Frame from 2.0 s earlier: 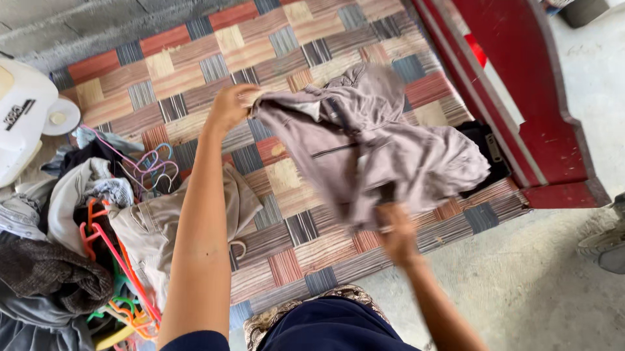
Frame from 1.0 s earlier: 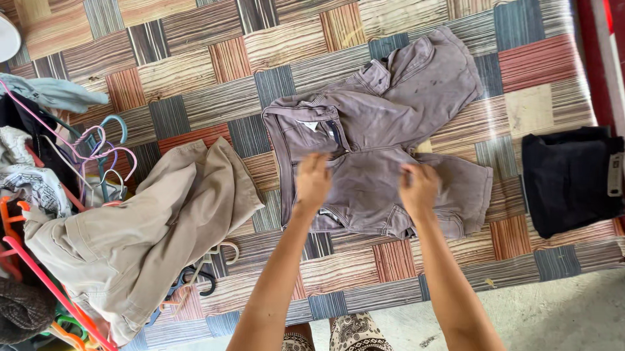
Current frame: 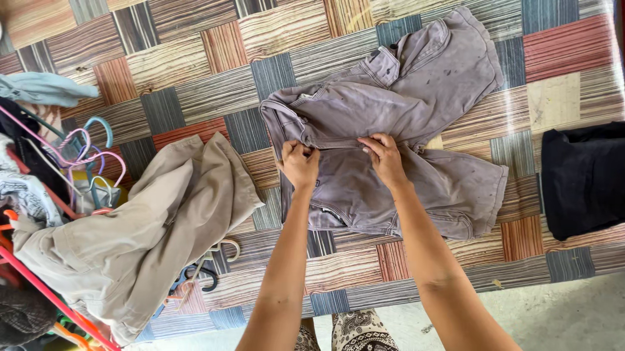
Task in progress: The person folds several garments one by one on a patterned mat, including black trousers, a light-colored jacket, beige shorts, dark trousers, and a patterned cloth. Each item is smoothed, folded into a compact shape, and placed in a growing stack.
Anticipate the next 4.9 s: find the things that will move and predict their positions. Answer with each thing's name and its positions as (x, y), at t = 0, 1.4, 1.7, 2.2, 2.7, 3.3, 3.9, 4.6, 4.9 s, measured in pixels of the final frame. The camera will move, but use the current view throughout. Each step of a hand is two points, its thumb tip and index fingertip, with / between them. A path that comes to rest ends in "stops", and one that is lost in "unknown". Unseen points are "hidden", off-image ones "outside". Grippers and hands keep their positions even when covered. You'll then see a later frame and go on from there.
mauve cargo shorts: (383, 141) (376, 130) (376, 127) (375, 140) (382, 158) (368, 160) (373, 166) stops
left hand: (316, 151)/(310, 153) (271, 100)/(260, 94) (318, 157)/(310, 130) (301, 214)/(310, 194) (280, 212)/(279, 200) (282, 195)/(276, 183) (276, 181)/(284, 167) (389, 228)/(408, 208) (417, 248)/(403, 212)
right hand: (364, 149)/(359, 138) (500, 20)/(513, 17) (480, 124)/(501, 105) (459, 221)/(460, 208) (520, 128)/(523, 123) (439, 104)/(436, 92) (446, 251)/(455, 238) (452, 228)/(466, 225) (427, 206)/(461, 188)

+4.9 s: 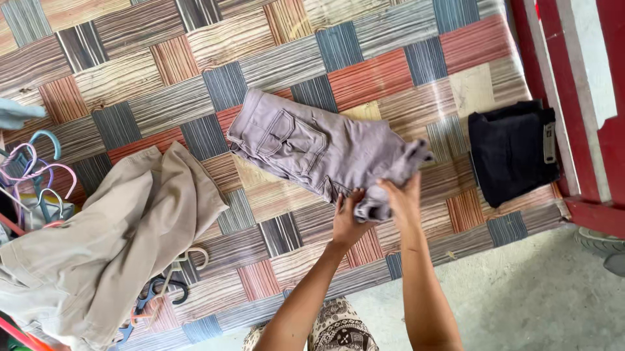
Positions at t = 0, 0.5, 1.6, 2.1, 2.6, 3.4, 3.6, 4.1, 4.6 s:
mauve cargo shorts: (327, 154) (308, 160) (299, 172) (300, 168) (304, 178) (282, 164) (278, 157) (273, 152) (328, 132)
left hand: (374, 225)/(359, 194) (328, 219)/(316, 204) (291, 189)/(299, 174) (277, 182)/(265, 172) (279, 193)/(278, 188) (257, 209)/(233, 178) (256, 175)/(242, 166) (251, 169)/(230, 170) (334, 157)/(300, 125)
right hand: (376, 184)/(405, 165) (364, 145)/(368, 140) (327, 181)/(323, 181) (316, 179)/(309, 177) (325, 177)/(315, 178) (261, 138)/(258, 130) (247, 117)/(246, 102) (266, 148)/(262, 127) (313, 182)/(347, 142)

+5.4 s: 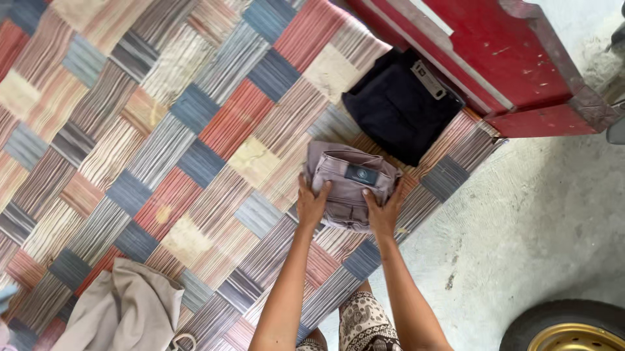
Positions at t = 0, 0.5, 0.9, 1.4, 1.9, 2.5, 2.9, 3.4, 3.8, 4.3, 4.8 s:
mauve cargo shorts: (350, 185) (409, 116) (390, 128) (372, 112) (406, 63) stops
beige shorts: (122, 312) (122, 312) (122, 312) (122, 312) (122, 312) (177, 296) (182, 295) (184, 285) (183, 289) (194, 288) (193, 286)
left hand: (331, 183)/(302, 172) (404, 94)/(377, 73) (394, 100)/(407, 75) (358, 126)/(359, 99) (220, 296)/(196, 288) outside outside outside outside outside outside
right hand: (366, 191)/(402, 176) (433, 127)/(466, 132) (403, 113)/(423, 90) (384, 109)/(398, 88) (260, 210)/(250, 181) outside outside outside outside outside outside

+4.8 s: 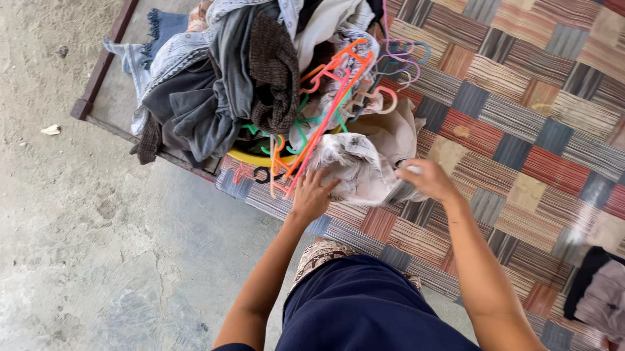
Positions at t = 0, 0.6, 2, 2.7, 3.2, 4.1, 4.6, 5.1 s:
beige shorts: (371, 161) (397, 166) (535, 156) (525, 223) (498, 210) (469, 177) (443, 166) (432, 190)
left hand: (330, 191)/(340, 177) (341, 134)/(336, 124) (478, 74)/(487, 85) (485, 182)/(488, 177) (521, 155)/(519, 149) (364, 170)/(379, 162) (359, 199)/(352, 194) (349, 227)/(349, 218)
right hand: (399, 175)/(402, 173) (385, 220)/(391, 213) outside outside outside (435, 258)/(444, 245) (476, 256)/(487, 262) (526, 274)/(535, 270)

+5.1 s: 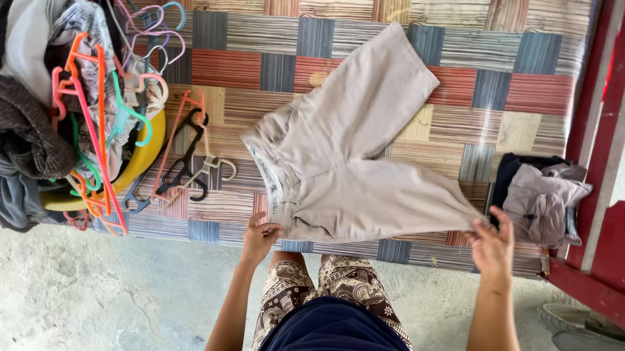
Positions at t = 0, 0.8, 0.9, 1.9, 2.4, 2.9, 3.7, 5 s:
beige shorts: (352, 161) (342, 116) (345, 117) (368, 131) (361, 133) (332, 130) (331, 128) (352, 127)
left hand: (281, 234)/(279, 224) (257, 146)/(252, 144) (264, 144)/(257, 138) (295, 159)/(305, 145) (400, 208)/(392, 174) (370, 181)/(371, 189) (373, 134)/(366, 112) (320, 125)/(305, 125)
right hand: (475, 217)/(487, 207) (388, 31)/(384, 19) (386, 42)/(373, 29) (431, 196)/(444, 185) (419, 159)/(423, 161) (388, 109)/(399, 98) (407, 117)/(393, 112) (335, 115)/(338, 99)

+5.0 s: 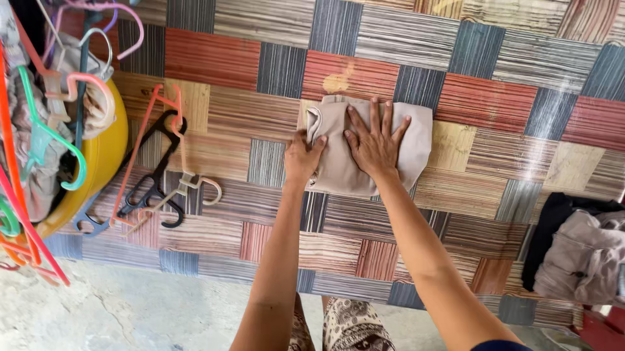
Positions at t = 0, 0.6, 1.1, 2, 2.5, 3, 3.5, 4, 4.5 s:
beige shorts: (366, 146) (373, 202) (390, 203) (530, 262) (617, 270) (595, 260) outside outside hidden
beige plastic hanger: (182, 187) (182, 187) (182, 187) (182, 187) (182, 187) (182, 187) (182, 187) (182, 187) (201, 208)
left hand: (323, 135)/(303, 130) (437, 268)/(425, 217) (353, 182)/(344, 173) (550, 243)/(536, 210) outside (595, 267)/(624, 243) (561, 237)/(583, 200) (287, 249)/(278, 223) (144, 278)/(116, 270)
right hand: (345, 127)/(350, 103) (455, 230)/(423, 205) (418, 232)/(424, 233) (531, 284)/(511, 277) (612, 311)/(596, 310) (593, 265)/(615, 271) (611, 282)/outside (327, 220)/(336, 193) (179, 217)/(183, 213)

